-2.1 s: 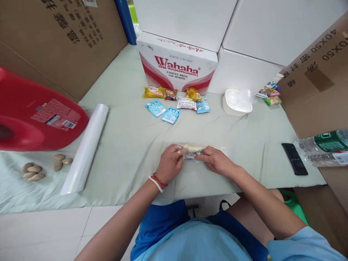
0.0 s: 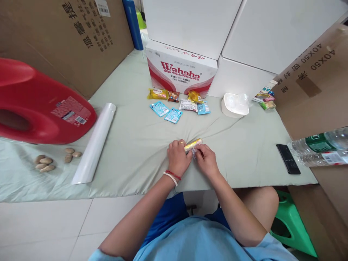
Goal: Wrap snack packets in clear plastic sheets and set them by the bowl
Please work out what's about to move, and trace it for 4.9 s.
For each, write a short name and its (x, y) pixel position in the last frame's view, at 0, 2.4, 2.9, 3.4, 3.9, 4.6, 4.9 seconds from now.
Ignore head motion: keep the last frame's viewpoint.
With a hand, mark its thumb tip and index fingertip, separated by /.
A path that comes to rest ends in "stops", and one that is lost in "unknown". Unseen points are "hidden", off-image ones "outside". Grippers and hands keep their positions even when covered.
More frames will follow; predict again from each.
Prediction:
yellow snack bundle in clear plastic: (192, 146) (264, 93) hidden hidden hidden hidden hidden
clear plastic sheet: hidden hidden (244, 99) (230, 112) (200, 129) (201, 135) (199, 137)
crumpled clear plastic sheet: hidden hidden hidden (216, 107) (215, 110) (240, 101) hidden
right hand: (196, 151)/(192, 150) (266, 94)/(263, 96) (250, 98)/(250, 97) (233, 111)/(235, 116) (212, 118)/(214, 110) (239, 108)/(238, 111) (205, 142)/(204, 134)

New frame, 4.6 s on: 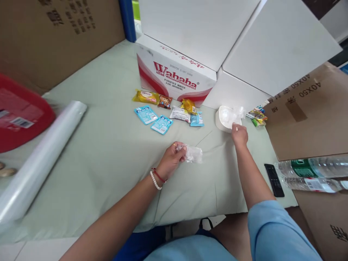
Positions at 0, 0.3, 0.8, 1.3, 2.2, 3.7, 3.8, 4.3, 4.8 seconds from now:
clear plastic sheet: (191, 154) (188, 155) (201, 161) (201, 168) (195, 159) (202, 170) (202, 170) (200, 172) (203, 173)
left hand: (189, 147)/(185, 148) (188, 146)/(183, 147) (197, 160)/(190, 159) (198, 159)/(192, 163) (190, 148)/(183, 150) (190, 164)/(187, 156) (191, 161)/(185, 165) (189, 168)/(185, 165) (190, 170)/(185, 167)
right hand: (233, 124)/(232, 127) (195, 162)/(194, 152) (212, 154)/(209, 154) (209, 155)/(205, 156) (206, 170)/(206, 169) (194, 162)/(193, 161) (194, 162)/(193, 161) (206, 160)/(206, 162) (198, 166)/(198, 168)

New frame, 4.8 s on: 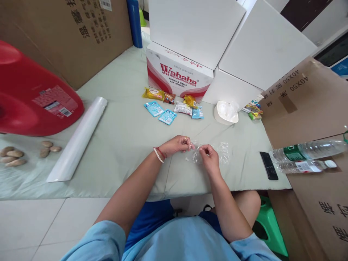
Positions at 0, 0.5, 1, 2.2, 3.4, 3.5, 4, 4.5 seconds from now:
clear plastic sheet: (203, 153) (202, 154) (204, 146) (194, 155) (183, 150) (183, 151) (185, 152) (185, 152)
white snack packet: (183, 109) (183, 109) (183, 109) (183, 109) (181, 104) (188, 107) (188, 147) (188, 148)
left hand: (193, 150)/(189, 148) (196, 141)/(192, 137) (198, 144)/(191, 145) (186, 155)/(190, 151) (174, 146)/(172, 134) stops
right hand: (199, 148)/(199, 151) (203, 149)/(206, 151) (219, 144)/(219, 140) (198, 123)/(194, 118) (184, 110)/(184, 105) (189, 111)/(190, 105) (187, 136)/(188, 139) (172, 117)/(167, 112)

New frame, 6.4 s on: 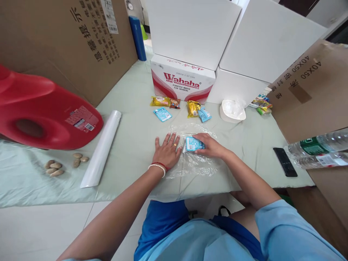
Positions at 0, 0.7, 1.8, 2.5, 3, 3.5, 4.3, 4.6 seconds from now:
clear plastic sheet: (193, 152) (192, 153) (195, 147) (191, 138) (191, 138) (191, 141) (189, 145) (188, 146)
left hand: (181, 146)/(180, 136) (182, 146)/(177, 135) (168, 165)/(169, 166) (164, 136)/(166, 129) (195, 148)/(198, 141) (196, 148)/(199, 142) (179, 147)/(175, 140) (167, 140)/(171, 140)
right hand: (195, 153)/(191, 137) (196, 152)/(189, 139) (219, 161)/(216, 162) (210, 138)/(210, 141) (200, 126)/(197, 122) (195, 130)/(196, 132) (197, 148)/(187, 148) (197, 149)/(187, 149)

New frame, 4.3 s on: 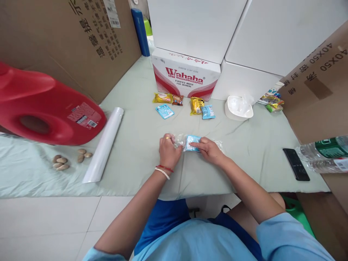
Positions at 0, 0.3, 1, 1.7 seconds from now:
clear plastic sheet: (190, 144) (189, 145) (201, 142) (199, 143)
left hand: (180, 145)/(176, 138) (168, 138)/(172, 138) (193, 135)/(196, 136) (196, 142)/(185, 134)
right hand: (199, 147)/(188, 147) (199, 148)/(188, 148) (199, 155)/(189, 152) (209, 142)/(209, 142)

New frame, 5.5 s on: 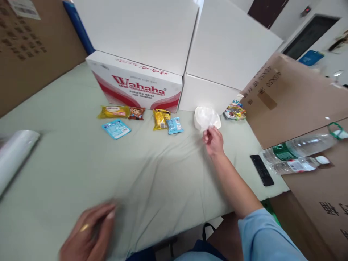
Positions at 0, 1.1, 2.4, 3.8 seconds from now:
clear plastic sheet: (205, 121) (175, 159) (177, 160) (179, 156)
left hand: (122, 206)/(124, 199) (182, 163)/(176, 165) (166, 149)/(169, 150) (170, 153)/(163, 153)
right hand: (209, 126)/(209, 129) (179, 157)/(182, 156) (191, 154)/(189, 154) (190, 146)/(191, 146)

